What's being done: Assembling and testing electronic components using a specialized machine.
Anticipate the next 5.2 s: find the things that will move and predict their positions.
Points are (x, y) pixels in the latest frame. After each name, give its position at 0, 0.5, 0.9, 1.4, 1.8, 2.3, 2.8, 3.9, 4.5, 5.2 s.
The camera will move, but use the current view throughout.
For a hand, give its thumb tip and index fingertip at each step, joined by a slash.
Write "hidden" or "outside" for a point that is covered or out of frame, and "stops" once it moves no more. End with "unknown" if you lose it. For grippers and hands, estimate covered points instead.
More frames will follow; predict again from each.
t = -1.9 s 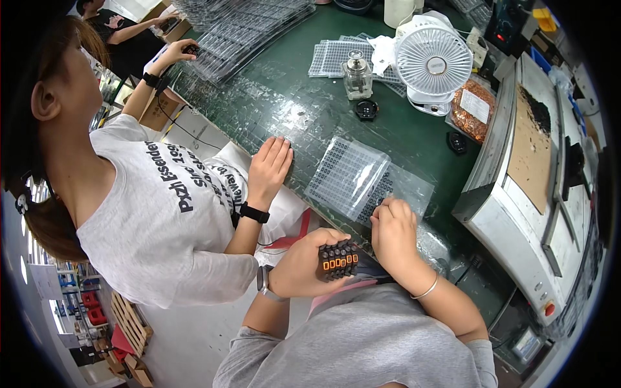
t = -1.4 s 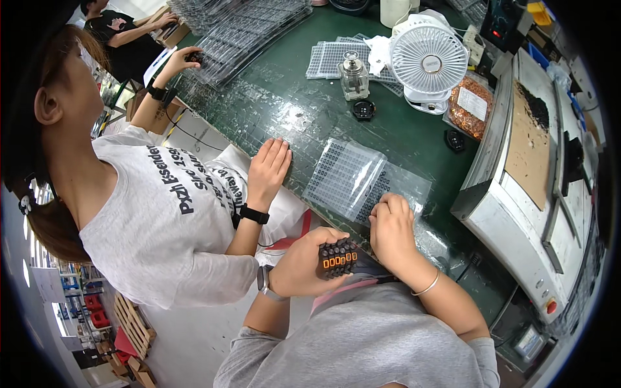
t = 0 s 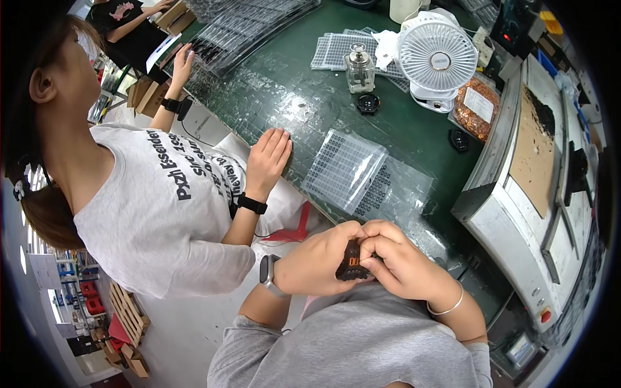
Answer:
stack of black watch cases with orange trim: (352, 262) (352, 260) (354, 258) (356, 269) (342, 262) (345, 262) (344, 263) (349, 270) (356, 277) (356, 276)
left hand: (363, 280)/(362, 229) (364, 279)/(360, 229) (364, 277)/(361, 233) (359, 285)/(361, 247) (353, 279)/(334, 245) (359, 279)/(335, 243) (360, 280)/(332, 244) (367, 285)/(352, 244) (372, 290)/(365, 251) (369, 284)/(365, 252)
right hand: (365, 262)/(364, 259) (362, 260)/(363, 257) (360, 258)/(367, 236) (359, 273)/(358, 231) (382, 214)/(385, 206) (380, 209)/(382, 204) (379, 210)/(380, 207) (369, 273)/(371, 269) (371, 282)/(371, 277) (370, 277)/(370, 275)

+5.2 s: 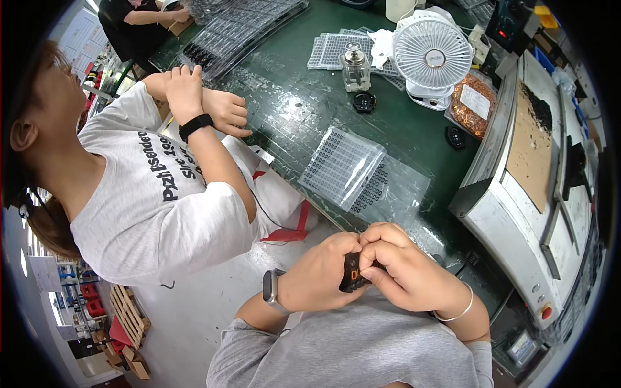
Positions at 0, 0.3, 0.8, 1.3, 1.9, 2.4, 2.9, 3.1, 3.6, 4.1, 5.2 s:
stack of black watch cases with orange trim: (353, 273) (355, 267) (359, 262) (344, 251) (341, 250) (337, 251) (339, 253) (346, 257) (355, 266) (359, 267) (407, 272)
left hand: (367, 281)/(362, 248) (366, 278)/(363, 242) (363, 280)/(358, 242) (354, 269)/(339, 229) (352, 269)/(334, 228) (349, 268)/(328, 231) (350, 271)/(333, 231) (355, 275)/(346, 233) (368, 278)/(368, 241) (373, 280)/(373, 244) (400, 288)/(408, 269)
right hand: (367, 273)/(367, 271) (364, 272)/(373, 261) (360, 261)/(368, 240) (374, 209)/(375, 202) (371, 205)/(375, 198) (371, 207)/(374, 198) (375, 210)/(377, 202) (365, 248)/(367, 244) (365, 270)/(367, 267) (368, 271)/(370, 269) (396, 297)/(385, 244)

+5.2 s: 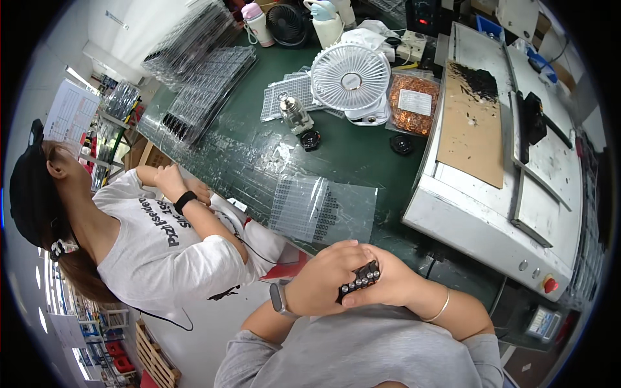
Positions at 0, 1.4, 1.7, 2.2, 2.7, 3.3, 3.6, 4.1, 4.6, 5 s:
stack of black watch cases with orange trim: (359, 281) (411, 284) (414, 286) (416, 273) (396, 277) (267, 163) (265, 162) (261, 158) stops
black watch case with orange trim: (310, 141) (310, 141) (310, 141) (310, 141) (310, 141) (310, 141) (310, 141) (311, 140) (321, 139) (380, 150)
left hand: (359, 297)/(356, 278) (408, 304)/(412, 272) unknown
right hand: (346, 305)/(336, 260) (416, 294)/(403, 271) (447, 272)/(403, 274) (399, 293)/(394, 249) (383, 298)/(374, 240) (425, 332)/(420, 301) (438, 335)/(434, 298) (441, 332)/(433, 303) (439, 330)/(429, 303) (440, 324)/(435, 298)

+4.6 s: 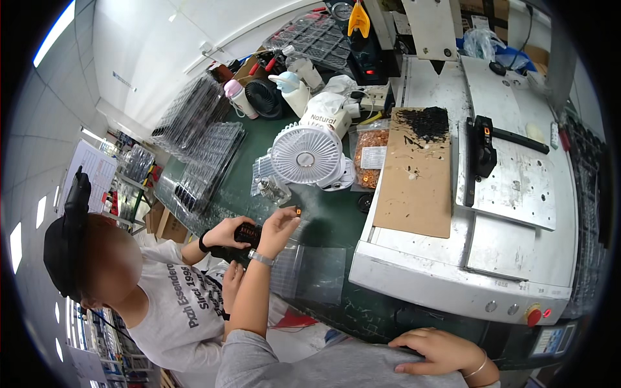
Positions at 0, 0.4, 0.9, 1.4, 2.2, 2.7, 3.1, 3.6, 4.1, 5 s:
black watch case with orange trim: (295, 211) (330, 221) (426, 307) (531, 171) (526, 174) stops
brown cardboard sheet with black glue residue: (416, 173) (416, 173) (416, 173) (416, 173) (416, 173) (420, 179) (424, 170) (434, 167) (428, 172) (425, 172)
left hand: (297, 220)/(296, 215) (326, 234)/(326, 225) (404, 326)/(412, 307) (503, 163)/(492, 133) (446, 139)/(432, 98) (440, 157)/(409, 107) (444, 132)/(410, 98) (452, 127)/(418, 100) (447, 130)/(414, 103) (441, 124)/(410, 101)
right hand: (395, 371)/(391, 347) (396, 365)/(395, 342) (403, 348)/(431, 315) (517, 175)/(528, 160) (463, 317)/(481, 302) (457, 305)/(486, 299) (461, 305)/(488, 299) stops

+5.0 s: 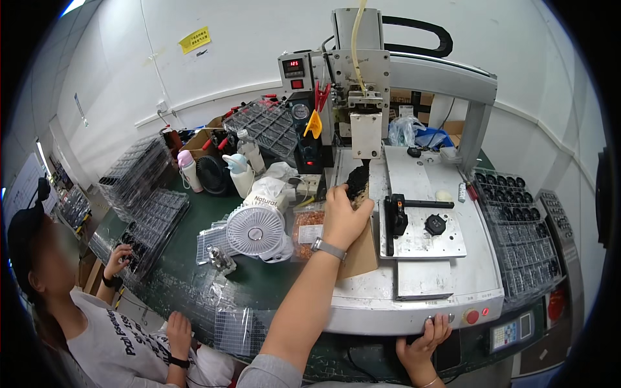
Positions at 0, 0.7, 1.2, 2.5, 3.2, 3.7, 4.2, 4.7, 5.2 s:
black watch case with orange trim: (435, 225) (435, 225) (435, 225) (435, 225) (430, 203) (432, 200) (434, 200) (434, 202) (422, 206)
brown cardboard sheet with black glue residue: (357, 238) hidden hidden (356, 236) (348, 251) (343, 236) stops
right hand: (410, 335)/(430, 322) (410, 334)/(430, 322) (410, 333)/(430, 321) (480, 338)/(491, 313) (424, 205)/(426, 198) (428, 205)/(429, 195) (427, 206)/(432, 195) (427, 206)/(431, 194) (414, 213)/(412, 191)

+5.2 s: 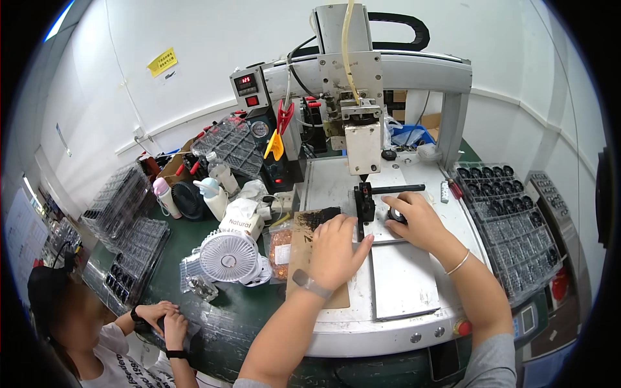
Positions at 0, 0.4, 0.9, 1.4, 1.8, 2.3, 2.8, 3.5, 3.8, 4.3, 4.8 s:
black watch case with orange trim: (397, 216) (389, 224) (393, 235) (375, 214) (373, 219) (370, 216) stops
black watch case with orange trim: (367, 195) (365, 210) (369, 192) (367, 229) (365, 237) (223, 321) (226, 349) (211, 346) hidden hidden hidden
left hand: (367, 237)/(352, 218) (371, 224)/(360, 218) (369, 213)/(363, 208) (369, 239)/(357, 244) (368, 248)/(355, 254) (232, 326)/(225, 328) (282, 355)/(259, 335) (361, 324)/(342, 290) (353, 314)/(332, 284) (343, 323)/(323, 298) (348, 328)/(326, 304)
right hand: (391, 224)/(387, 200) (385, 237)/(379, 213) (389, 249)/(382, 227) (367, 224)/(365, 200) (374, 232)/(367, 213) (374, 228)/(366, 220) (479, 317)/(489, 299) (477, 306)/(481, 296) (475, 301)/(477, 294) (483, 273)/(479, 266) (485, 206)/(493, 199)

